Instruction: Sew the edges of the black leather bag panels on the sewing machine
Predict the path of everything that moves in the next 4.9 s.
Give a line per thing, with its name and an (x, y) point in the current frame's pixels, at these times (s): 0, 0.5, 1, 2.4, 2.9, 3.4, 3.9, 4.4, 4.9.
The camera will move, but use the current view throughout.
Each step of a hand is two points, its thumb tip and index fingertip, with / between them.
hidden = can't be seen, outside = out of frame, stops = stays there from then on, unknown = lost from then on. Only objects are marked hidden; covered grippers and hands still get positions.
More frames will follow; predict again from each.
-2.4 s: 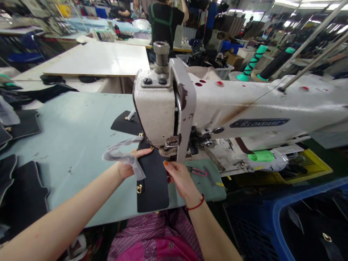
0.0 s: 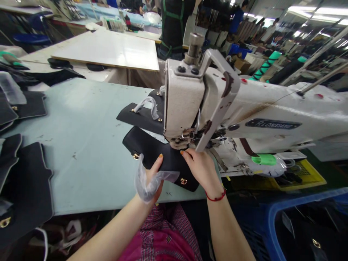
right hand: (184, 152)/(184, 158) (182, 152)/(183, 158) (182, 151)/(184, 158) (171, 165)/(172, 173) (166, 167)/(170, 176) (168, 166)/(171, 177) (172, 173)/(171, 185) (176, 173)/(173, 188) (173, 173)/(172, 187)

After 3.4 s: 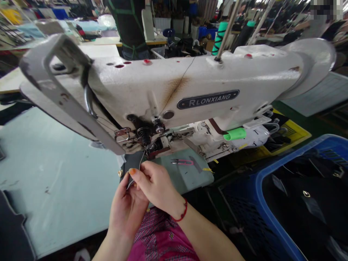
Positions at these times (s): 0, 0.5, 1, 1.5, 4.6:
black leather panel with wrapped handle: (132, 164) (131, 168) (131, 165) (130, 164) (113, 176)
left hand: (131, 179)/(135, 168) (137, 179)/(143, 184) (141, 178)/(144, 188) (140, 178)/(144, 187) (147, 166)/(152, 162)
right hand: (130, 172)/(140, 181) (144, 176)/(149, 188) (149, 175)/(151, 190) (146, 176)/(150, 189) (152, 161)/(151, 164)

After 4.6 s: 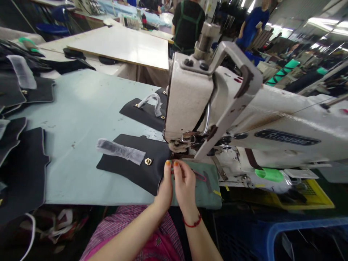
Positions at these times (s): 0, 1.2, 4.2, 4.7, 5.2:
black leather panel with wrapped handle: (136, 161) (133, 166) (121, 149) (122, 145) (120, 175)
left hand: (167, 166)/(170, 162) (154, 175)/(158, 148) unknown
right hand: (176, 164)/(172, 166) (171, 161)/(177, 174) (172, 154)/(166, 165) (165, 169)/(158, 182) (164, 172)/(158, 185)

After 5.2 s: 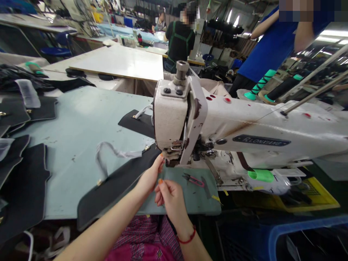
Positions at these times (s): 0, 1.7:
black leather panel with wrapped handle: (119, 185) (138, 205)
left hand: (164, 155)/(164, 167) (169, 157)/(172, 150)
right hand: (161, 179)/(156, 193) (161, 165)/(164, 178)

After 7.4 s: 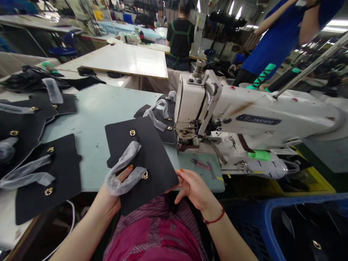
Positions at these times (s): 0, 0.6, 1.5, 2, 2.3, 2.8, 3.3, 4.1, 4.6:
black leather panel with wrapped handle: (140, 163) (156, 167) (163, 126) (167, 129) (167, 131) (166, 132) (163, 128) (157, 121) (141, 139)
left hand: (135, 169)/(134, 162) (144, 186)/(141, 179) (168, 141)/(168, 141) (170, 136)/(169, 136) (169, 138)/(168, 141) (170, 142)/(167, 144) (169, 138)/(167, 140) (168, 142)/(168, 144) (175, 156)/(174, 157)
right hand: (179, 170)/(171, 176) (174, 176)/(173, 189) (178, 149)/(174, 161) (179, 144)/(174, 155) (179, 144)/(174, 156) (177, 147)/(171, 157) (176, 144)/(168, 153) (176, 144)/(170, 154) (180, 144)/(179, 158)

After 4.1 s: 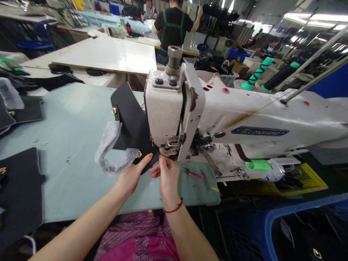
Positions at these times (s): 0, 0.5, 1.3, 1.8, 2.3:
black leather panel with wrapped handle: (115, 137) (115, 137) (125, 138) (98, 137) (58, 135)
black leather panel with wrapped handle: (135, 130) (115, 155) (131, 180) stops
pink thread snips: (192, 174) (192, 174) (194, 172) (159, 160) (183, 183)
left hand: (151, 154)/(153, 155) (162, 169)/(163, 167) (138, 134)/(140, 121) unknown
right hand: (162, 156)/(155, 168) (166, 156)/(166, 172) (200, 177)/(194, 174) (159, 166)/(161, 163) (182, 183)/(179, 185)

